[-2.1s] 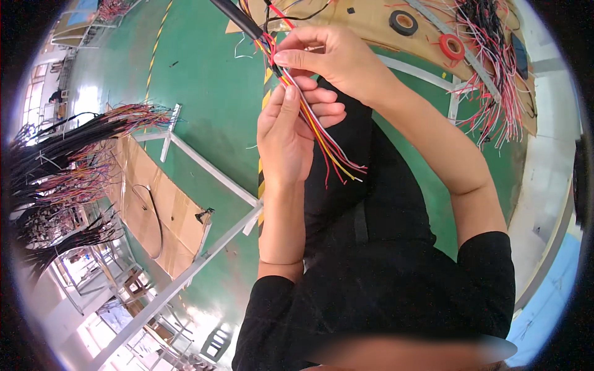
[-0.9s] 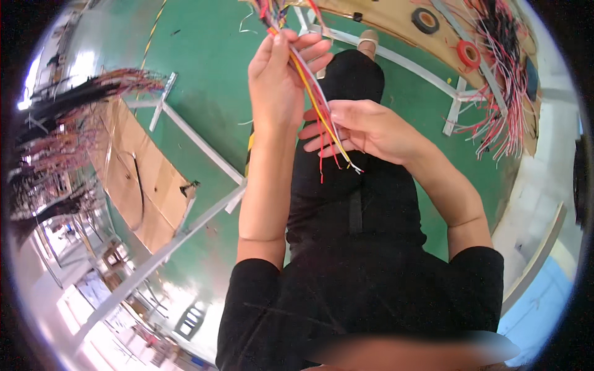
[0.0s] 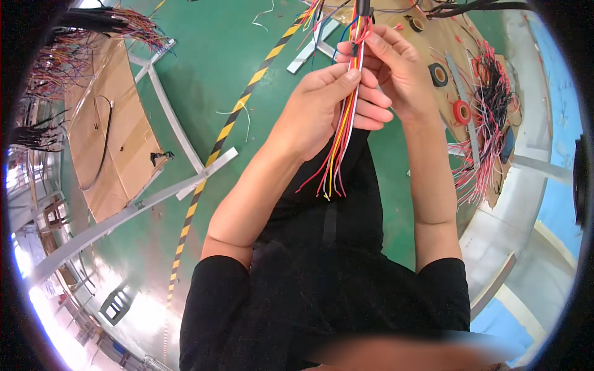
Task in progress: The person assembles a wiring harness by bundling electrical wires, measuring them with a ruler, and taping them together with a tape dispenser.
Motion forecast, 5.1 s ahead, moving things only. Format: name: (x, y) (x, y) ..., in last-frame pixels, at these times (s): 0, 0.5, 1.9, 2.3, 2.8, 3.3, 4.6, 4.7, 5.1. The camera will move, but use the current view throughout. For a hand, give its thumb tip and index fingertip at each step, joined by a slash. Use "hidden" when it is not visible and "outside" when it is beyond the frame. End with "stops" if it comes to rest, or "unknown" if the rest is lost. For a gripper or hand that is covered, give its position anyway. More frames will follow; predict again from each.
black-sleeved multicolored wire bundle: (357, 61) (360, 59) (357, 70) (358, 67) (360, 68) (358, 67) (372, 65) stops
left hand: (353, 64)/(372, 82) (357, 64)/(375, 79) (352, 140)/(366, 152) (351, 138)/(362, 155) unknown
right hand: (371, 34)/(356, 32) (373, 33)/(358, 30) (372, 34)/(349, 30) (373, 34)/(351, 36) (371, 36)/(350, 39) (366, 47)/(353, 55) (380, 43)/(365, 48) (380, 44)/(365, 50) (378, 45)/(365, 53)

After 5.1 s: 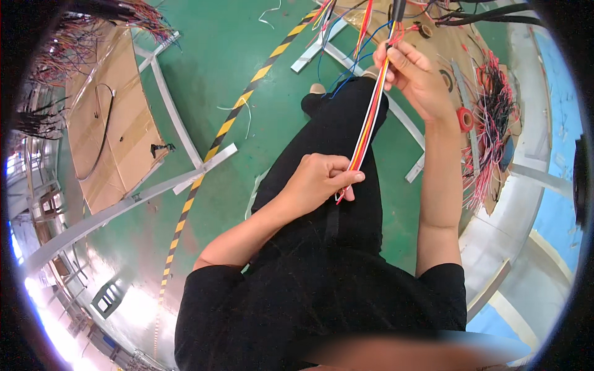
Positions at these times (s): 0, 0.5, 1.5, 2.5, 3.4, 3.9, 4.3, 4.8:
left hand: (360, 175)/(355, 181) (355, 168)/(357, 178) (353, 164)/(355, 154) (357, 125)/(356, 127) (360, 120)/(359, 121) (361, 114)/(359, 115) (352, 156)/(358, 164) (357, 167)/(372, 171)
right hand: (393, 49)/(379, 55) (387, 52)/(375, 58) (388, 53)/(377, 62) (388, 53)/(374, 60) (391, 56)/(380, 65) (388, 59)/(377, 69) (402, 53)/(387, 57) (398, 52)/(384, 55)

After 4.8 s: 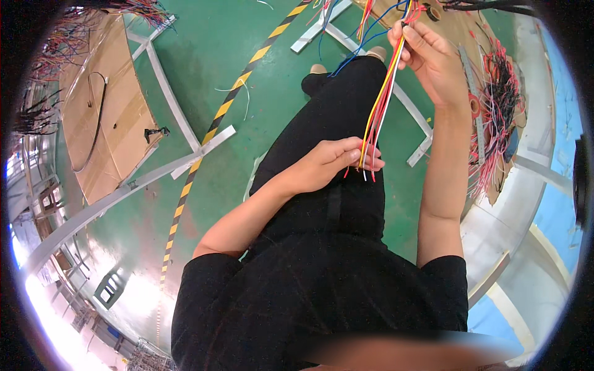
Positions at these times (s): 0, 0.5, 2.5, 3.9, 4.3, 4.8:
black-sleeved multicolored wire bundle: (398, 48) (399, 47) (400, 50) (386, 44) (382, 43) (380, 44)
steel ruler: (476, 102) (476, 102) (476, 102) (510, 95) (412, 128) (407, 121)
left hand: (360, 149)/(376, 154) (358, 146)/(372, 138) (382, 142)/(390, 138) (381, 53)/(388, 73) (380, 52)/(391, 71) (379, 53)/(383, 74)
right hand: (406, 29)/(391, 32) (407, 29)/(392, 31) (405, 30)/(393, 39) (507, 77)/(512, 69) (408, 125)/(416, 88) (394, 114)/(413, 75)

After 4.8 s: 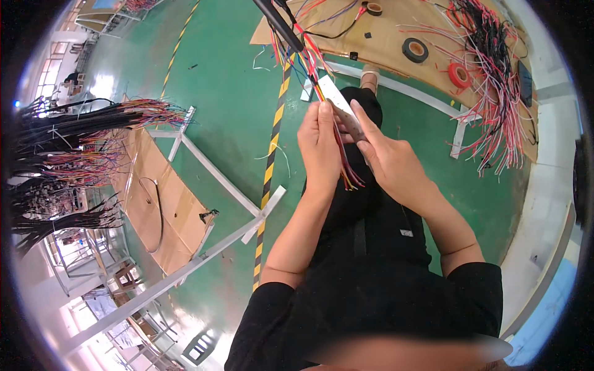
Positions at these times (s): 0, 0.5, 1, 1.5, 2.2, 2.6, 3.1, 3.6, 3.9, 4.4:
black-sleeved multicolored wire bundle: (320, 94) (302, 90) (296, 87) (295, 87) (299, 89) (283, 92) (298, 91) (302, 106) (291, 116) (307, 109)
steel ruler: (368, 150) (343, 149) (340, 151) (337, 152) (337, 158) (406, 119) (454, 49) (451, 63) stops
left hand: (322, 103)/(338, 116) (309, 97)/(322, 108) (301, 93)/(316, 104) (299, 94)/(316, 106) (301, 94)/(321, 102) (283, 98)/(303, 103) (291, 97)/(311, 103) (301, 117)/(325, 125) (293, 124)/(319, 134) (316, 166)/(328, 173)
right hand: (361, 147)/(357, 104) (342, 163)/(329, 161) (340, 164)/(324, 174) (336, 172)/(326, 178) (333, 175)/(321, 180) (401, 133)/(393, 131) (445, 46)/(443, 31) (298, 80)/(288, 99) (277, 89)/(274, 111) (297, 73)/(298, 97)

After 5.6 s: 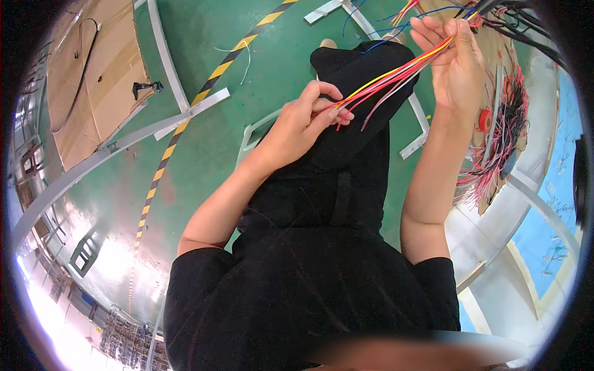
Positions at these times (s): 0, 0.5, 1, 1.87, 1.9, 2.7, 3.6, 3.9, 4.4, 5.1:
black-sleeved multicolored wire bundle: (434, 52) (434, 52) (437, 54) (443, 61) (444, 61) (449, 61) (444, 62) stops
left hand: (335, 111)/(339, 96) (347, 114)/(345, 105) (351, 113)/(346, 108) (408, 100)/(412, 121) (409, 105)/(411, 125) (402, 117)/(403, 133) (435, 68)/(436, 89) (434, 65)/(435, 88) (424, 73)/(425, 95) (436, 59)/(438, 78)
right hand: (465, 24)/(446, 29) (465, 24)/(446, 31) (468, 26)/(448, 34) (478, 31)/(458, 39) (480, 31)/(460, 40) (479, 33)/(461, 39) (472, 39)/(442, 45) (484, 45)/(451, 27) (458, 38)/(446, 43) (461, 60)/(449, 66)

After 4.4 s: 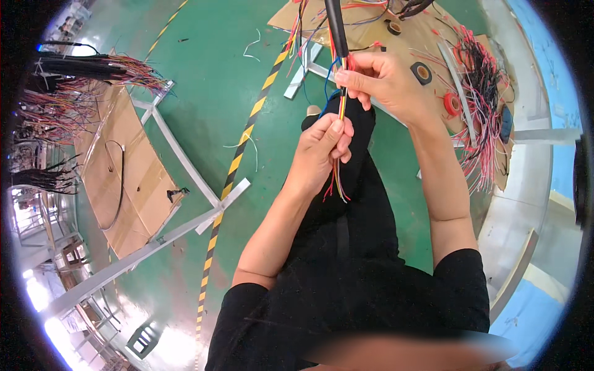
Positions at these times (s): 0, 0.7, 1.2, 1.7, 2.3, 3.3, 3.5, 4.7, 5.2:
black-sleeved multicolored wire bundle: (343, 102) (344, 98) (321, 92) (311, 99) (315, 102) (331, 98) (331, 97) (318, 75) (339, 109)
large black tape roll: (420, 73) (420, 73) (419, 71) (408, 215) (402, 258) (347, 102) (337, 108) (316, 94) (297, 111)
left hand: (338, 117)/(350, 131) (339, 101)/(353, 112) (321, 95)/(333, 108) (310, 101)/(323, 115) (312, 107)/(323, 120) (321, 108)/(333, 128) (322, 109)/(330, 125) (311, 98)/(309, 96) (318, 126)/(327, 150)
right hand: (339, 77)/(340, 84) (353, 89)/(354, 98) (427, 88)/(429, 79) (409, 225)/(414, 213) (421, 275)/(415, 270) (361, 124)/(331, 99) (354, 126)/(324, 97) (326, 112)/(318, 84) (351, 139)/(269, 96)

